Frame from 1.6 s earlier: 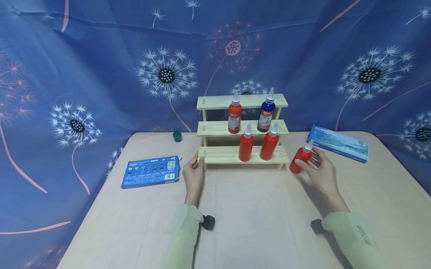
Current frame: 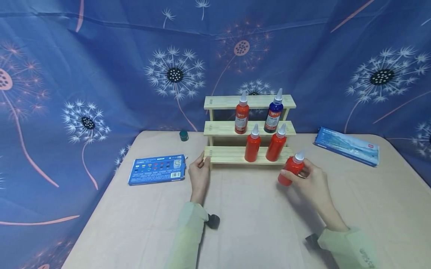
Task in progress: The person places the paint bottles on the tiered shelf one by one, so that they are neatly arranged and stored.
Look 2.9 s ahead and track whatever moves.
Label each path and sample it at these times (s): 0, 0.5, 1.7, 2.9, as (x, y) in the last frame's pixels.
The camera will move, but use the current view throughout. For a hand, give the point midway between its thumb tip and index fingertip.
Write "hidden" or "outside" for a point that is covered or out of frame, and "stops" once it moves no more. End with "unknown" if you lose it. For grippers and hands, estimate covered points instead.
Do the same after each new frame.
red paint bottle with white cap: (292, 169) (267, 169) (233, 153) (226, 145)
right hand: (293, 165) (267, 166) (231, 150) (225, 142)

